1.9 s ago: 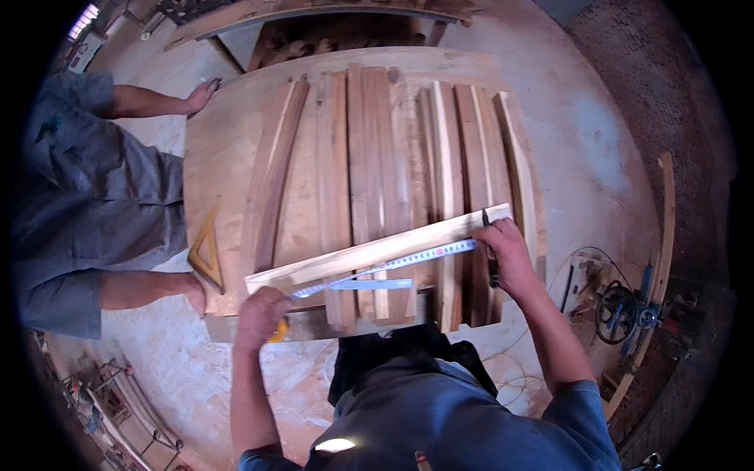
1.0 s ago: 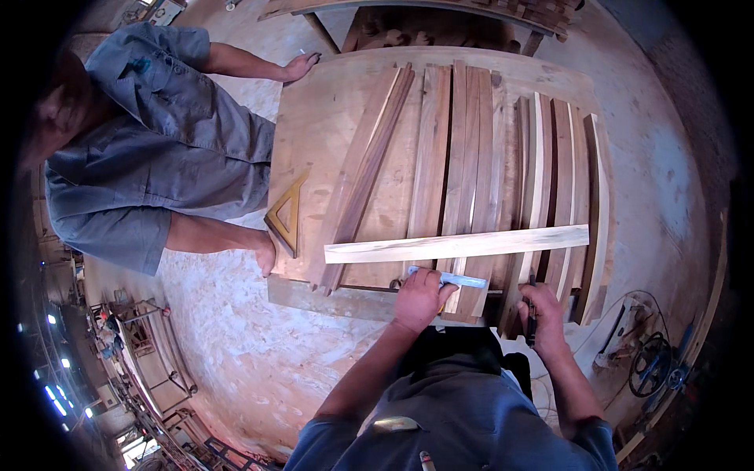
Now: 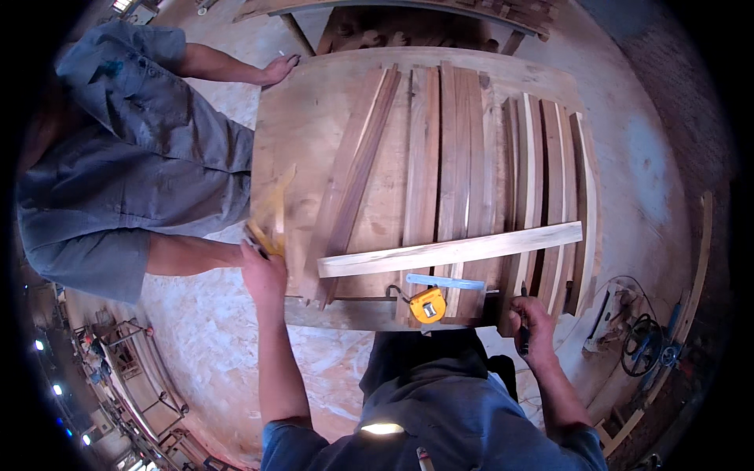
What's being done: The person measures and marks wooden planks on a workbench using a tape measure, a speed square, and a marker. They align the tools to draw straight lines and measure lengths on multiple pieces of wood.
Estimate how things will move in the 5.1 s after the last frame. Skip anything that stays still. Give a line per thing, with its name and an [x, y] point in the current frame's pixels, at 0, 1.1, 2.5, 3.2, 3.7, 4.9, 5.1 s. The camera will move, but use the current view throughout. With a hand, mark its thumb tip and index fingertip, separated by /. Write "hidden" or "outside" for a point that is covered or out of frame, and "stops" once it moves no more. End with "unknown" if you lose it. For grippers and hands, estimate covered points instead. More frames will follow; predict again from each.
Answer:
black marker: [523, 324] [475, 303] [422, 292] [418, 290] [414, 293] [434, 292] [443, 292]
yellow triangular speed square: [271, 221] [351, 244] [370, 238] [370, 236] [369, 236] [369, 235] [378, 234]
left hand: [269, 252]/[249, 243] [357, 291]/[357, 279] [371, 282]/[370, 274] [375, 282]/[374, 274] [376, 284]/[377, 273] [380, 281]/[376, 272] [387, 281]/[384, 272]
right hand: [512, 315]/[514, 306] [454, 293]/[454, 286] [407, 291]/[411, 275] [401, 290]/[407, 274] [398, 289]/[404, 275] [415, 289]/[421, 276] [423, 285]/[430, 273]

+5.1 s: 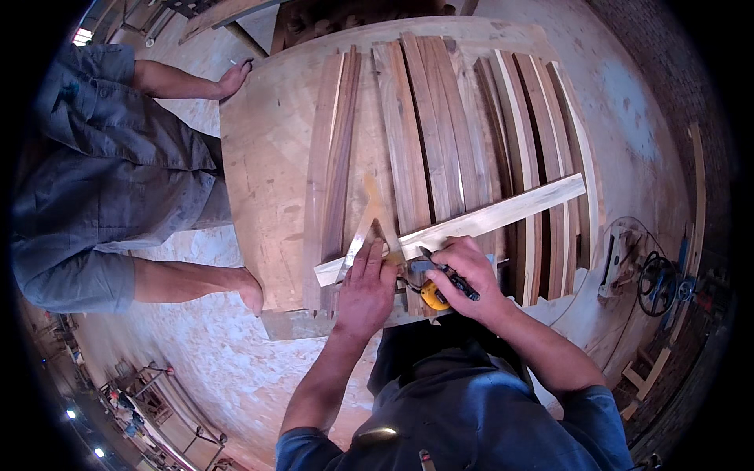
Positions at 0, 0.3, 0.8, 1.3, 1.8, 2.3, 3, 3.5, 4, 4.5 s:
black marker: [454, 277] [448, 278] [444, 275] [442, 276] [442, 277] [435, 268] [561, 262] [564, 256] [544, 245] [542, 243]
yellow triangular speed square: [372, 230] [378, 227] [379, 227] [379, 226] [379, 228] [378, 227] [462, 201] [468, 192] stops
left hand: [392, 275]/[386, 266] [397, 273]/[390, 264] [392, 276]/[391, 265] [394, 275]/[391, 265] [393, 276]/[392, 264] [393, 275]/[392, 262] [477, 256]/[476, 242] [486, 244]/[480, 230] stops
right hand: [431, 274]/[436, 260] [429, 276]/[431, 261] [425, 273]/[427, 258] [423, 273]/[425, 258] [422, 275]/[425, 260] [417, 266]/[421, 251] [541, 254]/[545, 241] [545, 249]/[549, 238] [523, 239]/[528, 226] [521, 237]/[525, 225]

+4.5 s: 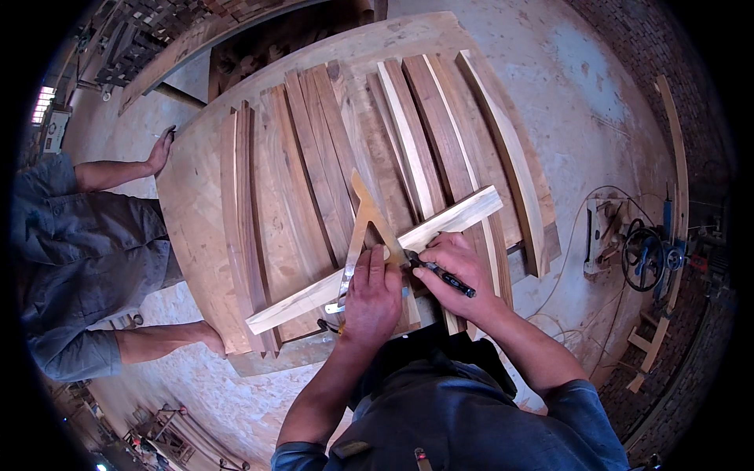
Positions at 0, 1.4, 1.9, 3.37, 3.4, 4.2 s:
black marker: [447, 277] [455, 279] [468, 264] [467, 287] [469, 295] [496, 335]
yellow triangular speed square: [369, 230] [368, 230] [385, 222] [384, 223] [383, 225] [200, 268]
left hand: [394, 279]/[388, 266] [394, 278]/[387, 267] [409, 272]/[402, 257] [412, 268]/[407, 260] [412, 267]/[407, 260] [224, 275]/[217, 268]
right hand: [421, 274]/[423, 260] [432, 276]/[432, 264] [446, 261]/[447, 249] [440, 285]/[447, 276] [443, 294]/[450, 286] [478, 327]/[480, 318]

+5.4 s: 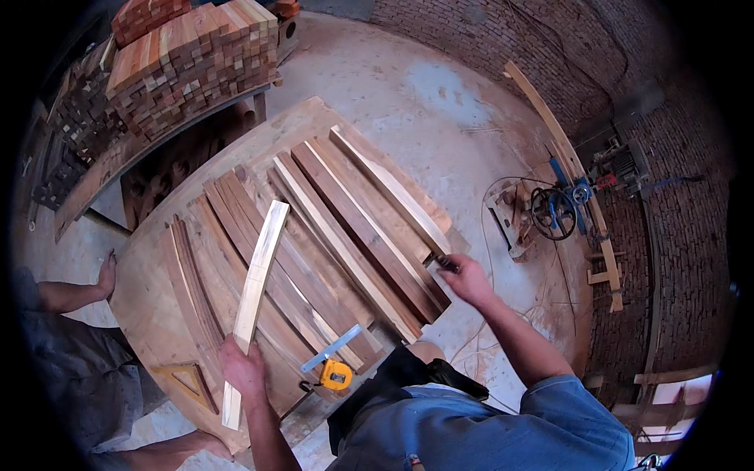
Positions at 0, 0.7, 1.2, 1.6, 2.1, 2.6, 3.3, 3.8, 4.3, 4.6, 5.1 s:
yellow tape measure: [336, 376] [339, 375] [352, 391] [393, 364] [357, 374] [343, 375] [368, 376] [341, 419] [287, 460] [279, 461] outside
black marker: [445, 263] [457, 252] [456, 258] [404, 297] [372, 314] [415, 160] [410, 168] [427, 165] [388, 225] [384, 237] [403, 290]
curved tan wooden plank: [395, 191] [404, 198] [415, 213] [385, 237] [344, 242] [353, 246] [391, 266] [387, 290] [324, 348] [318, 352] [322, 346]
left hand: [252, 344]/[230, 334] [350, 383]/[325, 367] [342, 395]/[327, 389] [384, 368]/[366, 351] [305, 356]/[335, 350] [315, 358]/[320, 355] [382, 373]/[384, 360] [375, 406]/[346, 396] [266, 441]/[278, 439] [263, 436]/[270, 438] outside/[300, 458]
right hand: [438, 274]/[444, 261] [446, 258]/[444, 262] [455, 263]/[434, 275] [387, 311]/[379, 327] [362, 311]/[366, 328] [400, 157]/[402, 168] [400, 152]/[396, 165] [416, 157]/[414, 168] [386, 233]/[398, 233] [381, 244]/[391, 242] [398, 307]/[398, 304]

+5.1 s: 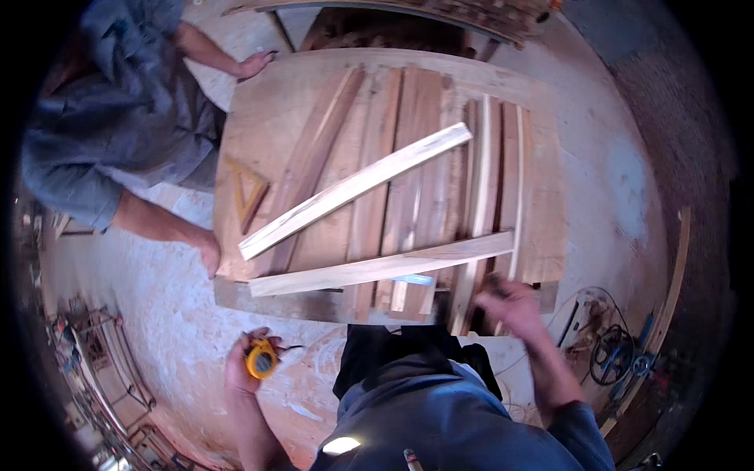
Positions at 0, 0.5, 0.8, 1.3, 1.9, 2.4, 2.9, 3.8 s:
yellow tape measure: [262, 359] [400, 337] [390, 334] [333, 339] [334, 315] [353, 231] [359, 217] [351, 218]
black marker: [495, 288] [417, 331] [431, 318] [613, 374] [640, 323] [580, 334] [572, 335] [562, 337]
lit cigarette: [412, 460] [412, 460] [412, 460] [412, 460] [576, 294] [587, 322] [581, 322] hidden
left hand: [246, 336]/[267, 330] [410, 349]/[396, 308] [399, 342]/[392, 313] [345, 317]/[345, 319] [348, 283]/[346, 291] [365, 199]/[357, 205] [368, 182]/[357, 193] [362, 186]/[350, 193]
right hand: [479, 298]/[479, 296] [413, 343]/[410, 334] [424, 328]/[423, 318] [601, 397]/[560, 399] [631, 316]/[606, 311] [581, 318]/[575, 324] [570, 324]/[565, 329] [559, 326]/[554, 329]

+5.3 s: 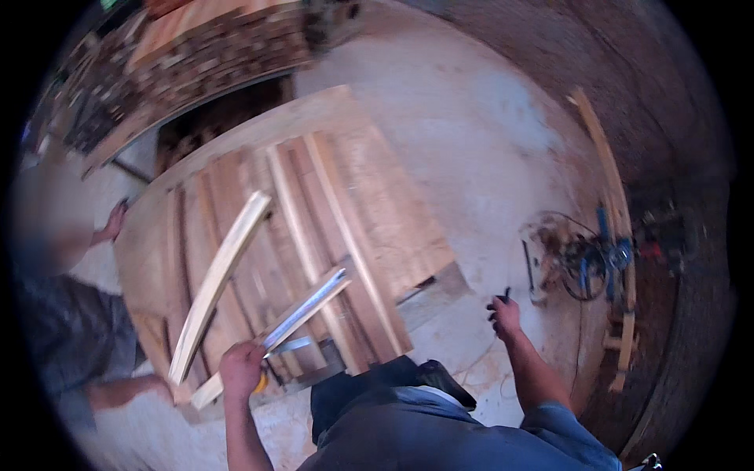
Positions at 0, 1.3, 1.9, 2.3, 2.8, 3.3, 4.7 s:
yellow tape measure: [258, 380] [266, 383] [269, 372] [270, 370] [270, 374] [268, 385] [223, 395]
black marker: [504, 301] [448, 277] [490, 259] [488, 253] [517, 309] [510, 317] [508, 327]
lit cigarette: hidden [430, 251] [471, 248] [472, 247] [495, 284] [510, 307] hidden
left hand: [262, 350]/[258, 353] [265, 351]/[259, 357] [269, 349]/[264, 357] [271, 350]/[266, 357] [270, 350]/[265, 357] [267, 352]/[261, 359] [224, 362]/[220, 366]
right hand: [495, 298]/[491, 299] [425, 276]/[419, 270] [469, 258]/[469, 251] [470, 255]/[468, 253] [511, 302]/[510, 307] [500, 314]/[498, 318] [502, 325]/[499, 327]

